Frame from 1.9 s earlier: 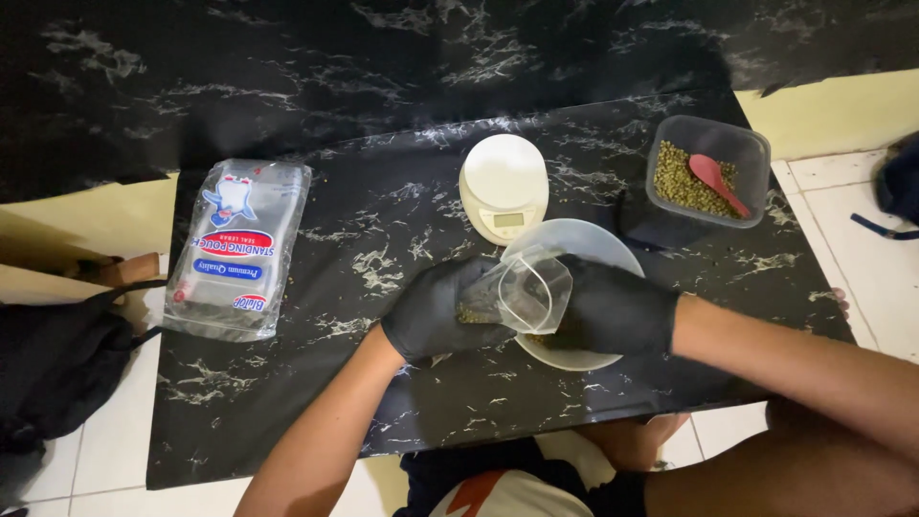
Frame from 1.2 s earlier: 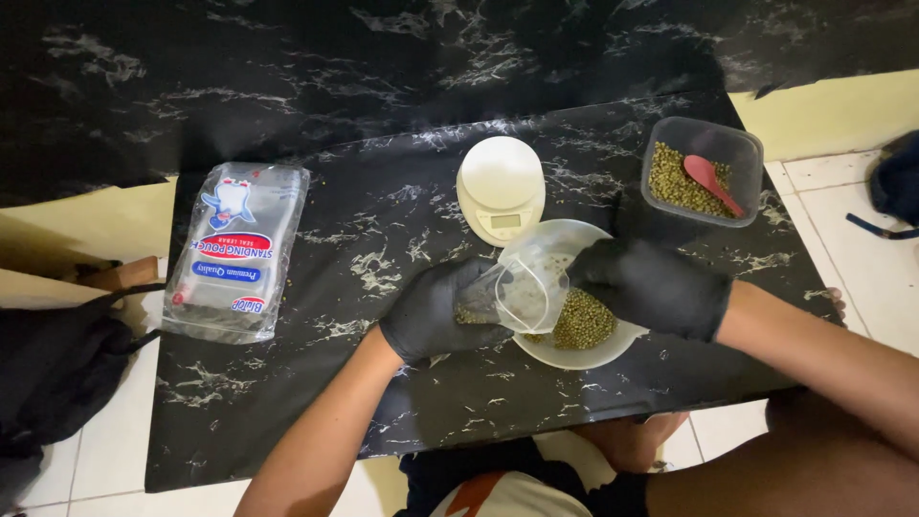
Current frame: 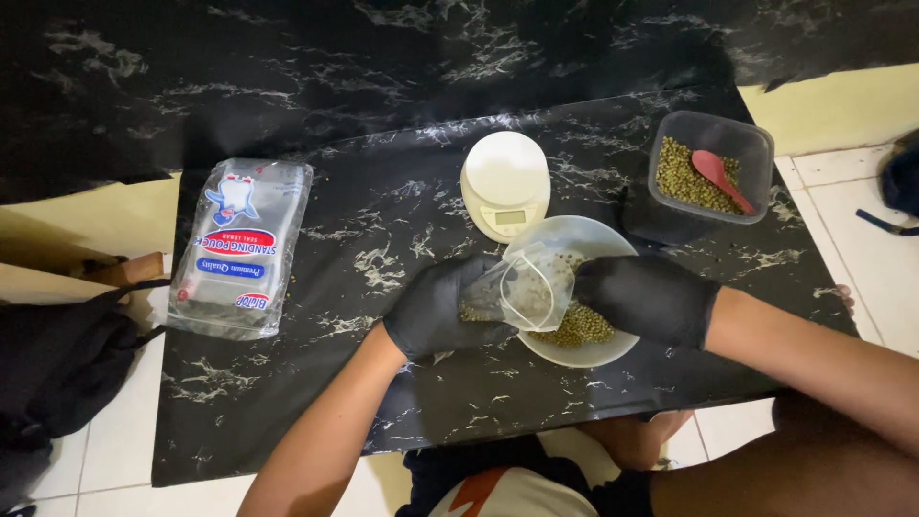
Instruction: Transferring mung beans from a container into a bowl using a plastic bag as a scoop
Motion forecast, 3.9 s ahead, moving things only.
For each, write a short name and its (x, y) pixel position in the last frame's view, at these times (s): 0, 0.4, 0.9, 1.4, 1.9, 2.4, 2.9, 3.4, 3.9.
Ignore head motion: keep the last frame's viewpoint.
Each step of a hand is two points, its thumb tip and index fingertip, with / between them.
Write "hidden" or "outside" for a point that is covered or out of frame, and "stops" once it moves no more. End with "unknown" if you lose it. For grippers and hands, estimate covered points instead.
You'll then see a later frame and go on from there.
clear plastic zip pouch: (518, 292) (516, 294) (515, 295) (521, 291) (521, 293) (518, 294) (519, 293) (517, 296) (464, 280)
left hand: (514, 335)/(510, 274) (511, 335)/(508, 274) (510, 332)/(506, 277) (515, 335)/(508, 272) (513, 337)/(507, 276) (512, 335)/(507, 276) (513, 338)/(509, 274) (511, 334)/(506, 277) (489, 330)/(476, 257)
right hand: (576, 300)/(566, 294) (587, 272)/(583, 272) (570, 291)/(550, 269) (534, 255)/(514, 270) (549, 267)/(526, 256) (571, 296)/(558, 293) (580, 289)/(566, 293) (575, 284)/(556, 270) (583, 299)/(561, 264)

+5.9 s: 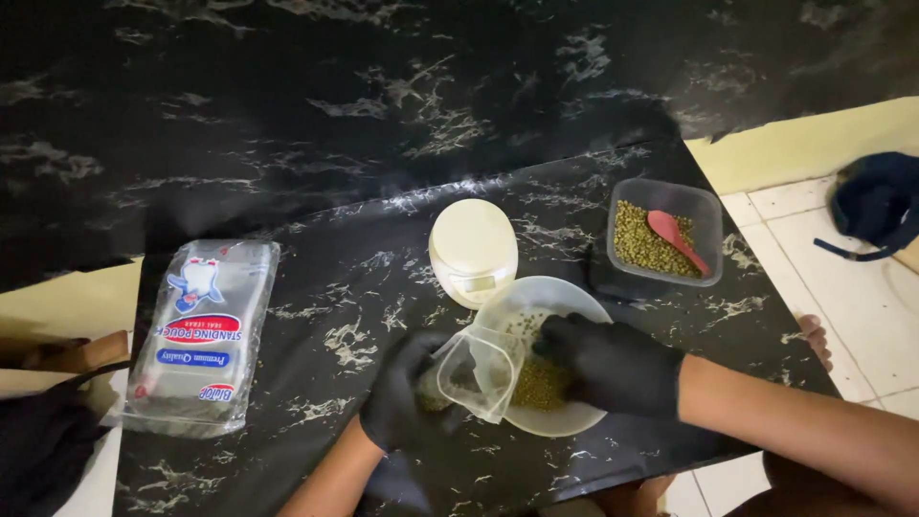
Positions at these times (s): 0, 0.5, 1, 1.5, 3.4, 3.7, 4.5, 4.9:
left hand: (465, 402)/(459, 349) (478, 414)/(462, 346) (485, 418)/(469, 343) (482, 406)/(455, 343) (487, 416)/(474, 358) (487, 419)/(474, 358) (482, 407)/(473, 358) (483, 419)/(467, 358)
right hand: (544, 340)/(527, 341) (554, 342)/(558, 351) (557, 358)/(540, 342) (554, 364)/(541, 332) (543, 381)/(537, 379) (554, 369)/(548, 367) (537, 337)/(521, 325) (537, 385)/(525, 351)

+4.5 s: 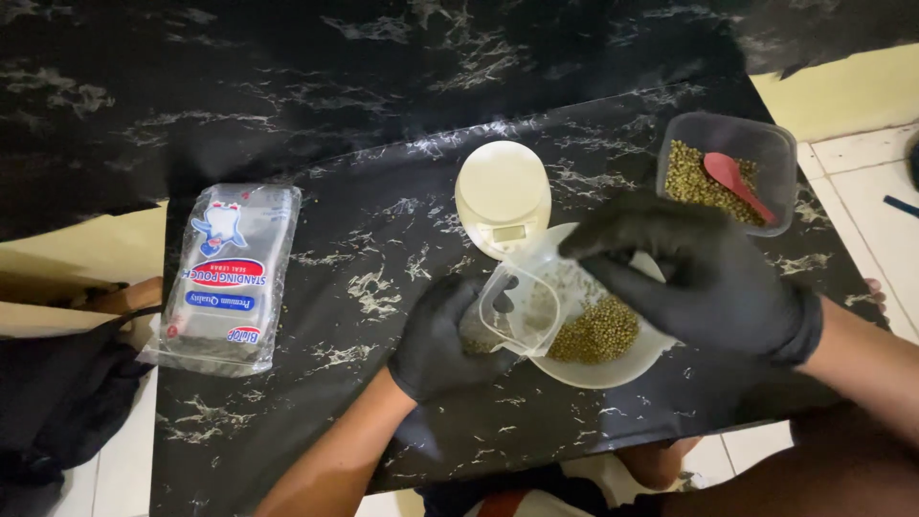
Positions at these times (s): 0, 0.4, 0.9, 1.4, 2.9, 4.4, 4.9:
right hand: (582, 272)/(565, 259) (572, 329)/(560, 294) (597, 321)/(583, 313) (612, 306)/(593, 278) (582, 309)/(564, 301) (571, 281)/(544, 282) (587, 303)/(573, 299)

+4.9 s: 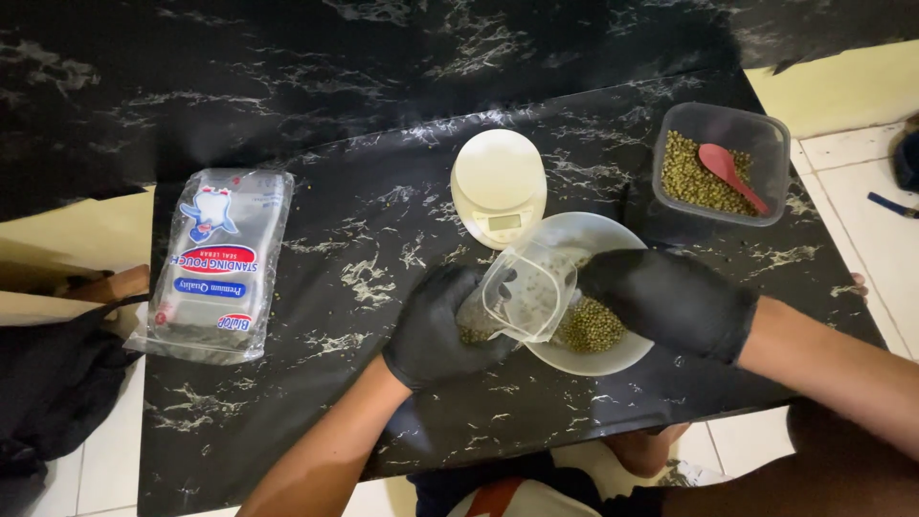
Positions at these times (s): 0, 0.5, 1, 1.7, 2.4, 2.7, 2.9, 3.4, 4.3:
right hand: (583, 296)/(569, 292) (587, 285)/(564, 253) (559, 318)/(539, 283) (576, 291)/(571, 284) (582, 262)/(576, 259) (583, 278)/(561, 277) (572, 325)/(563, 317) (592, 292)/(589, 287) (559, 308)/(549, 288)

